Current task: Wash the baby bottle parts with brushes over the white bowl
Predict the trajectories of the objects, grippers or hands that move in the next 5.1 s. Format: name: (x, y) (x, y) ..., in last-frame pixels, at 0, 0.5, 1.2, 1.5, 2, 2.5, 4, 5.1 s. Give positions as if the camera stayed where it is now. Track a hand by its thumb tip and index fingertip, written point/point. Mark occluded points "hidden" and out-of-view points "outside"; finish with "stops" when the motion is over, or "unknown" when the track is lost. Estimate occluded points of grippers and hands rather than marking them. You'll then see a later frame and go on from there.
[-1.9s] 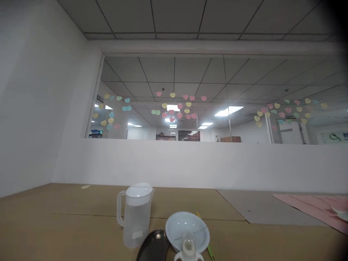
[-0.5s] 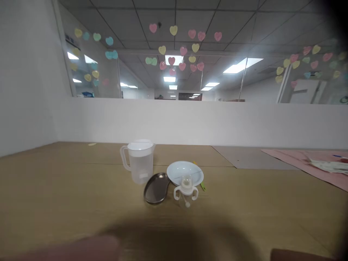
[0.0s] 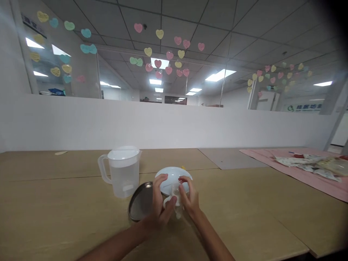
clear dome bottle cap: (176, 189) (176, 190) (186, 184) (180, 181) hidden hidden hidden hidden
white bottle collar ring: (176, 196) (176, 196) (174, 198) (173, 197) (173, 196) (173, 194) (175, 194) (190, 174)
clear bottle nipple with weighted straw: (175, 190) (176, 191) (174, 193) (173, 190) (172, 190) (172, 188) (174, 187) (193, 175)
right hand: (180, 186)/(178, 179) (171, 194)/(177, 181) (183, 188)/(192, 177) (183, 186)/(180, 175) (181, 187)/(174, 187) (167, 200)/(173, 192) (181, 193)/(177, 186) (190, 181)/(190, 173)

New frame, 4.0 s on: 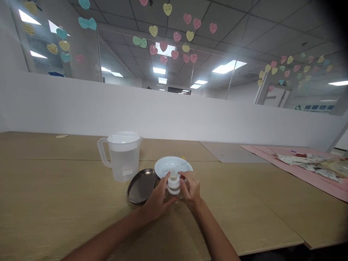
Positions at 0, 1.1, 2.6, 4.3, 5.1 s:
white bottle collar ring: (173, 182) (190, 165) hidden hidden hidden
clear bottle nipple with weighted straw: (173, 175) (193, 165) hidden hidden hidden
translucent pitcher with white lid: (125, 157) (125, 157) (125, 157) (127, 155) (133, 143)
left hand: (177, 198)/(172, 173) (177, 197)/(172, 174) (193, 167)/(198, 162) (114, 134)/(109, 137) (148, 137)/(138, 126)
right hand: (181, 181)/(177, 174) (191, 170)/(191, 162) (187, 171)/(191, 161) (181, 174)/(183, 168) (190, 171)/(189, 167)

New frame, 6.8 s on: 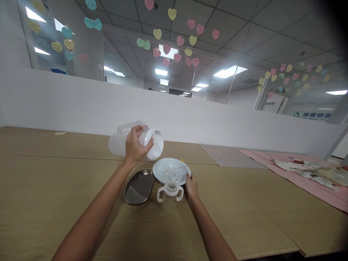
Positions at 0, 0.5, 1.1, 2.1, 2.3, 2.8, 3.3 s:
translucent pitcher with white lid: (135, 143) (136, 143) (136, 144) (144, 156) stops
left hand: (151, 140)/(143, 128) (152, 140)/(144, 128) (153, 141)/(145, 129) (162, 145)/(157, 132) (166, 148)/(161, 134) stops

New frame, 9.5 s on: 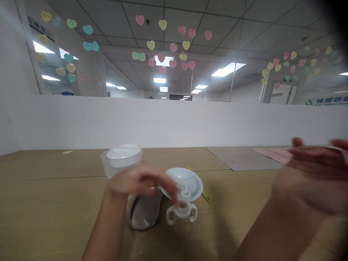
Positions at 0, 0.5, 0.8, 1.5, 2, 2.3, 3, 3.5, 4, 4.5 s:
clear bottle nipple with weighted straw: hidden hidden hidden hidden hidden (185, 160) (180, 151) (172, 153) (171, 162) (166, 153)
yellow sponge brush with green handle: (204, 194) (204, 192) (204, 191) (203, 157) (206, 155) (196, 150) (184, 141) (185, 149) (184, 152) (187, 149)

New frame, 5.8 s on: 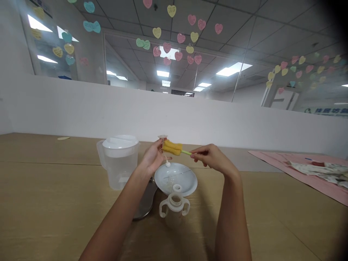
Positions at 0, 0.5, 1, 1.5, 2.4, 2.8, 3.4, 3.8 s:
clear dome bottle cap: (170, 180) (170, 180) (170, 180) (170, 180) (168, 156) (175, 151) (173, 148) (174, 147)
clear bottle nipple with weighted straw: (165, 147) (163, 148) (151, 179) (150, 183) (145, 194) stops
yellow sponge brush with green handle: (185, 152) (187, 161) (191, 149) (192, 152) (191, 154) (190, 156) (191, 152) (192, 154)
left hand: (164, 140)/(167, 139) (162, 138)/(164, 137) (152, 170)/(152, 172) unknown
right hand: (192, 156)/(190, 157) (196, 164)/(193, 164) (196, 160)/(192, 152) (199, 157)/(194, 156) (198, 159)/(194, 157) (198, 161)/(194, 159) (198, 157)/(194, 155) (199, 158)/(194, 158)

